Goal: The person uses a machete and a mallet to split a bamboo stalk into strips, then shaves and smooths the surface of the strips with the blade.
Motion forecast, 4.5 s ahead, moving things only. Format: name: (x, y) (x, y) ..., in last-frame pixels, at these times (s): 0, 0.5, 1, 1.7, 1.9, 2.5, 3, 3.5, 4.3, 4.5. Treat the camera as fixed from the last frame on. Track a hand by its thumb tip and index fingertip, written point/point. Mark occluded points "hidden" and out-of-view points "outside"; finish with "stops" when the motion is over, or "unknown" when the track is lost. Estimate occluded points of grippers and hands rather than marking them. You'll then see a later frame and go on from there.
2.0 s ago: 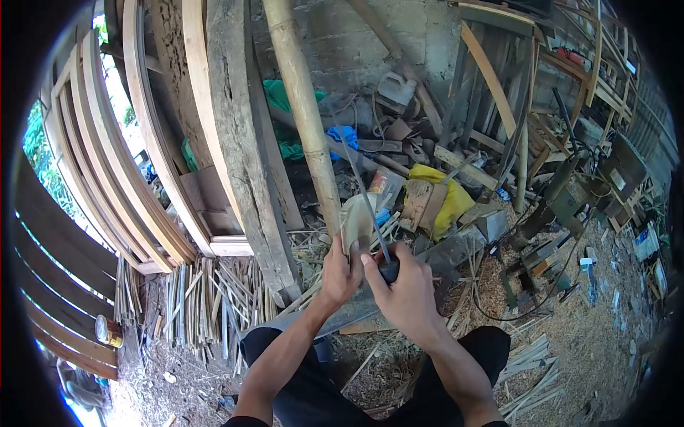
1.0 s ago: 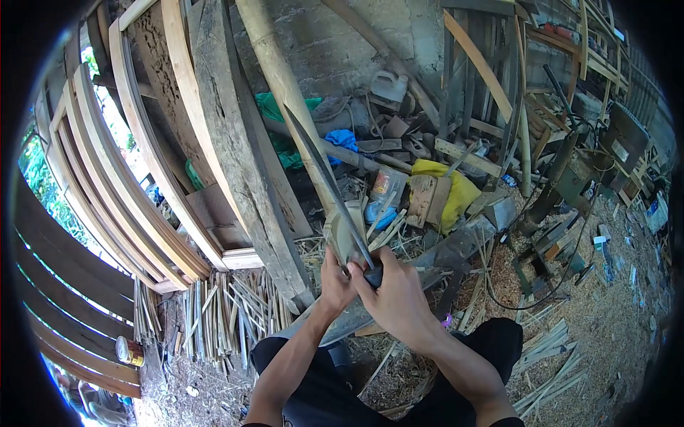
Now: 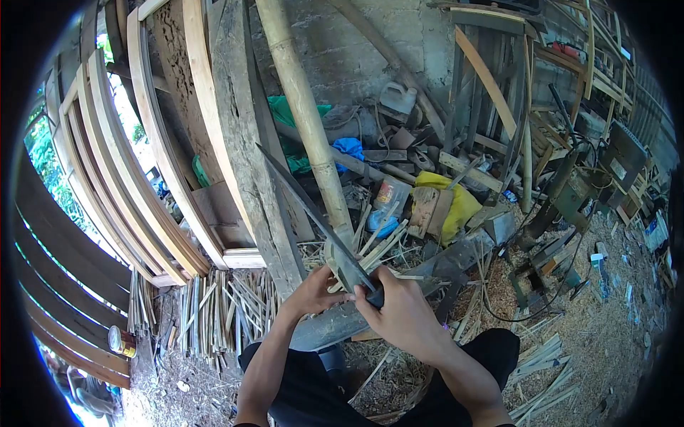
machete with black handle: (326, 230) (340, 222) (340, 212) (349, 220) (332, 227) (316, 234) (314, 240) (322, 234) (333, 243) (338, 232)
wide split bamboo section: (344, 267) (346, 254) (346, 241) (358, 247) (348, 255) (337, 260) (335, 265) (335, 267) (342, 270) (350, 261)
left hand: (353, 299)/(350, 263) (361, 284)/(351, 257) (353, 268)/(343, 262) (357, 276)/(348, 261) (353, 280)/(342, 263) (343, 282)/(335, 269) (346, 285)/(341, 274) (350, 286)/(346, 280) (356, 288)/(349, 276) (357, 283)/(348, 270)
right hand: (359, 291)/(375, 289) (354, 282)/(371, 284) (357, 267)/(372, 267) (373, 284)/(373, 235) (365, 296)/(362, 246) (355, 315)/(351, 261) (358, 321)/(348, 274) (361, 316)/(356, 267) (355, 316)/(359, 264) (367, 304)/(361, 247)

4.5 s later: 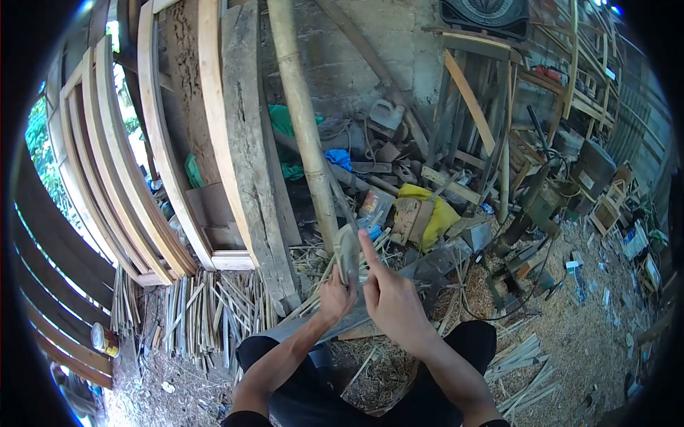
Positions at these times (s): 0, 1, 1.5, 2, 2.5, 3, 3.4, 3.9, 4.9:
machete with black handle: (351, 221) (367, 195) (387, 201) (379, 226) (379, 256) (374, 268) (368, 276) (371, 268) (360, 276)
wide split bamboo section: (346, 256) (362, 238) (371, 238) (367, 239) (360, 242) (360, 238) (352, 237) (354, 232) (352, 230)
left hand: (352, 275)/(344, 264) (363, 266)/(351, 251) (378, 267)/(365, 246) (368, 272)/(360, 247) (360, 229)/(351, 225) (361, 232)/(352, 232) (356, 228)/(346, 220) (355, 208)/(349, 199) (367, 298)/(361, 296)
right hand: (371, 281)/(370, 232) (381, 245)/(380, 198) (402, 238)/(396, 191) (391, 264)/(387, 224) (384, 277)/(405, 244) (372, 294)/(384, 297) (369, 300)/(378, 305) (380, 292)/(389, 294) (356, 312)/(366, 290)

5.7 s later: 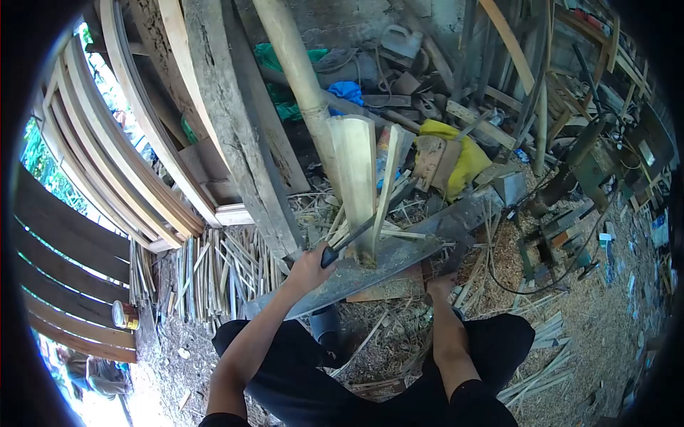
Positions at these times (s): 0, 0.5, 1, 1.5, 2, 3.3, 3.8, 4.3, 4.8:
machete with black handle: (363, 227) (359, 232) (357, 234) (357, 249) (354, 246) (361, 263) stops
wide split bamboo section: (357, 187) (362, 194) (366, 192) (361, 199) (367, 194) (379, 181) (374, 181) (364, 179) (352, 177)
axe-like mallet with dark handle: (452, 259) (471, 233) (452, 146) (385, 270) (446, 135) (385, 267) (387, 275) (444, 233) (444, 259)
narrow bamboo strip: (387, 187) (370, 203) (366, 203) (370, 218) (373, 207) (385, 195) (386, 193) (377, 183) (368, 176)
left hand: (334, 265)/(325, 248) (325, 268)/(319, 248) (324, 270)/(319, 248) (335, 281)/(328, 268) (329, 272)/(323, 267) (337, 284)/(333, 278) (340, 283)/(335, 278) (345, 286)/(336, 282) (357, 292)/(347, 287)
right hand: (433, 279)/(456, 273) (460, 244)/(458, 252) (437, 200)/(438, 210) (388, 277)/(399, 291) (409, 218)/(423, 216) (389, 289)/(391, 289) (395, 297)/(401, 290) (438, 264)/(451, 259) (371, 280)/(375, 281)

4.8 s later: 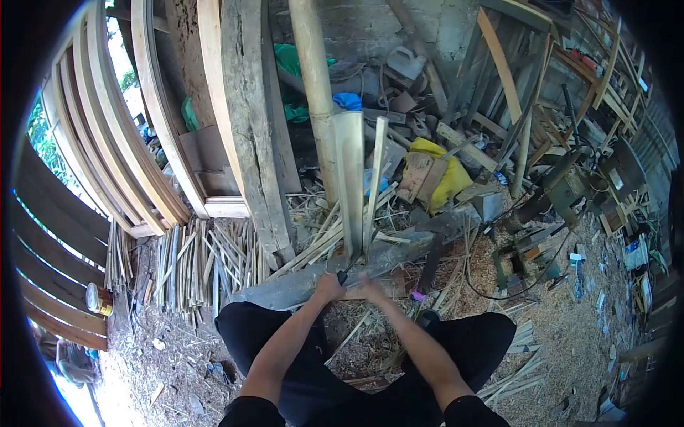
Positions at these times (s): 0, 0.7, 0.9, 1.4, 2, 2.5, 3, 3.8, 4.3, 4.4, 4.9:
machete with black handle: (352, 263) (367, 260) (372, 258) (371, 261) (390, 251) (377, 272) (386, 280) (414, 263) (395, 227) (392, 251) (413, 263)
wide split bamboo section: (351, 181) (339, 182) (354, 183) (333, 191) (330, 185) (305, 189) (305, 196) (346, 195) (340, 194) (337, 192) (331, 193)
narrow bamboo strip: (375, 179) (356, 175) (362, 162) (374, 162) (429, 245) (429, 245) (429, 245) (413, 233) (386, 210) (387, 216) (387, 216)
left hand: (347, 288)/(337, 283) (358, 167)/(349, 158) (358, 161)/(356, 155) (338, 164)/(331, 152) (332, 175)/(329, 167) (304, 177)/(304, 170) (305, 190)/(309, 182) (348, 192)/(351, 181) (342, 190)/(345, 182) (338, 188)/(341, 181) (333, 187)/(334, 178)
right hand: (360, 278)/(363, 279) (375, 289)/(381, 287) (384, 284)/(389, 280) (387, 280)/(392, 269) (389, 288)/(394, 287) (378, 299)/(381, 300) (375, 306)/(378, 309) (401, 274)/(400, 279) (388, 248)/(390, 256) (388, 265)/(390, 272) (399, 260)/(403, 264)

